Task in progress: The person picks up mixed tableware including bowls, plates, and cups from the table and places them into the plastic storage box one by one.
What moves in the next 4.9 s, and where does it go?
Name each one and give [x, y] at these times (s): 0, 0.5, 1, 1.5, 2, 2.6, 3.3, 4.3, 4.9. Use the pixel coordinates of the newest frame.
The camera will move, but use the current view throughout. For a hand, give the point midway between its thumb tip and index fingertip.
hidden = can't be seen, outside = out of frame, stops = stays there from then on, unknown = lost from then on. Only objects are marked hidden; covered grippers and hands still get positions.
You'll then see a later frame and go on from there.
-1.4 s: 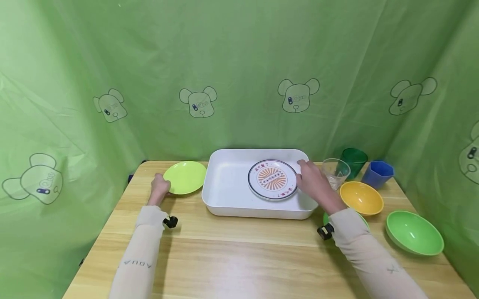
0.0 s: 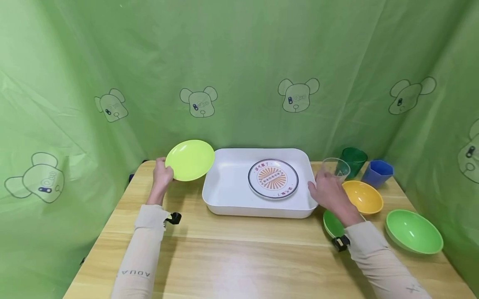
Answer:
lime green plate: [190, 160] [191, 161] [192, 161] [194, 162] [198, 161] [209, 160] [220, 162] [237, 165] [246, 166]
left hand: [180, 164] [181, 164] [182, 163] [183, 163] [188, 161] [198, 158] [209, 159] [225, 160] [235, 160]

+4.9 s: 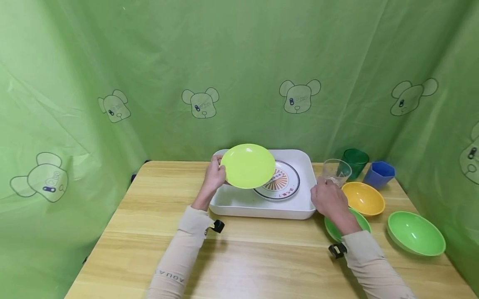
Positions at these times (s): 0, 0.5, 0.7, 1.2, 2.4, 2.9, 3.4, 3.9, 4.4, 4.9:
lime green plate: [248, 166] [255, 167] [259, 168] [266, 171] [272, 174] [275, 174] [277, 174] [276, 176] stops
left hand: [236, 161] [243, 161] [246, 162] [253, 163] [257, 167] [244, 167] [227, 167] [218, 171] [220, 177] [220, 179]
right hand: [327, 186] [326, 177] [319, 171] [305, 166] [307, 166] [310, 166] [311, 166] [310, 168] [308, 171] [309, 172]

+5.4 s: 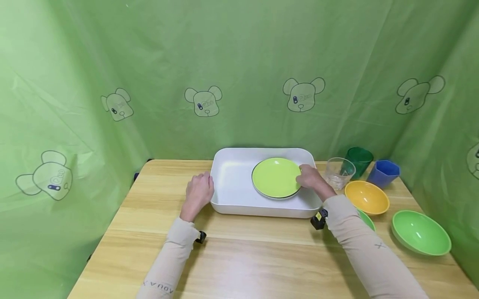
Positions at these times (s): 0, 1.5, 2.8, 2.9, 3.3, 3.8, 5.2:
small green bowl: [367, 220] [367, 220] [367, 220] [367, 220] [367, 220] [367, 220] [351, 225]
right hand: [311, 174] [310, 181] [329, 184] [332, 186] [347, 198] [361, 206] [380, 218]

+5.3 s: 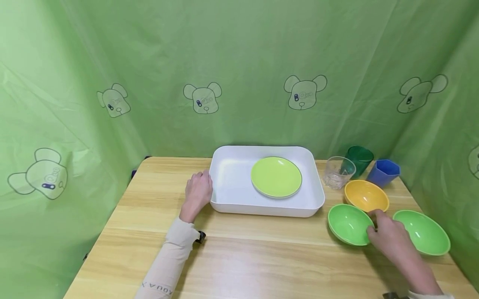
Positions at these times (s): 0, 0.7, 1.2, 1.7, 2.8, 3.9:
small green bowl: [351, 224] [358, 223] [361, 215] [361, 209] [341, 187] [311, 175]
right hand: [380, 218] [382, 213] [384, 206] [382, 197] [357, 175] [329, 165]

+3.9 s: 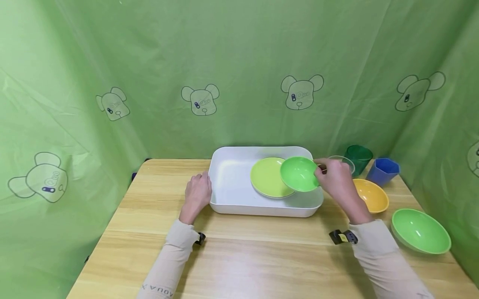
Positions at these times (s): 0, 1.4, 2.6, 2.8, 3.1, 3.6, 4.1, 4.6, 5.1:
small green bowl: [301, 174] [274, 170] [261, 169] [259, 169] [256, 169] [254, 169] [253, 170] [250, 170] [244, 165]
left hand: [221, 177] [221, 177] [229, 169] [235, 168] [242, 164] [250, 165] [250, 167] [247, 167] [241, 164]
right hand: [327, 165] [300, 162] [287, 161] [285, 161] [282, 161] [280, 162] stops

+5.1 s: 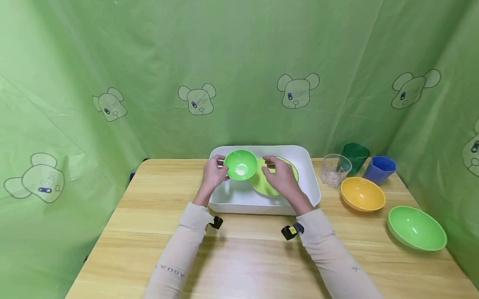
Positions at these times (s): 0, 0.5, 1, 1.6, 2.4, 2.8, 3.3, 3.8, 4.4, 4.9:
left hand: [239, 163] [234, 162] [234, 161] [233, 164] [233, 166] [233, 166] [233, 164] [233, 159] [223, 167] [219, 174]
right hand: [275, 162] [285, 162] [303, 164] [330, 167] [359, 174] [366, 175] [373, 175] [377, 179] [381, 183] [383, 186]

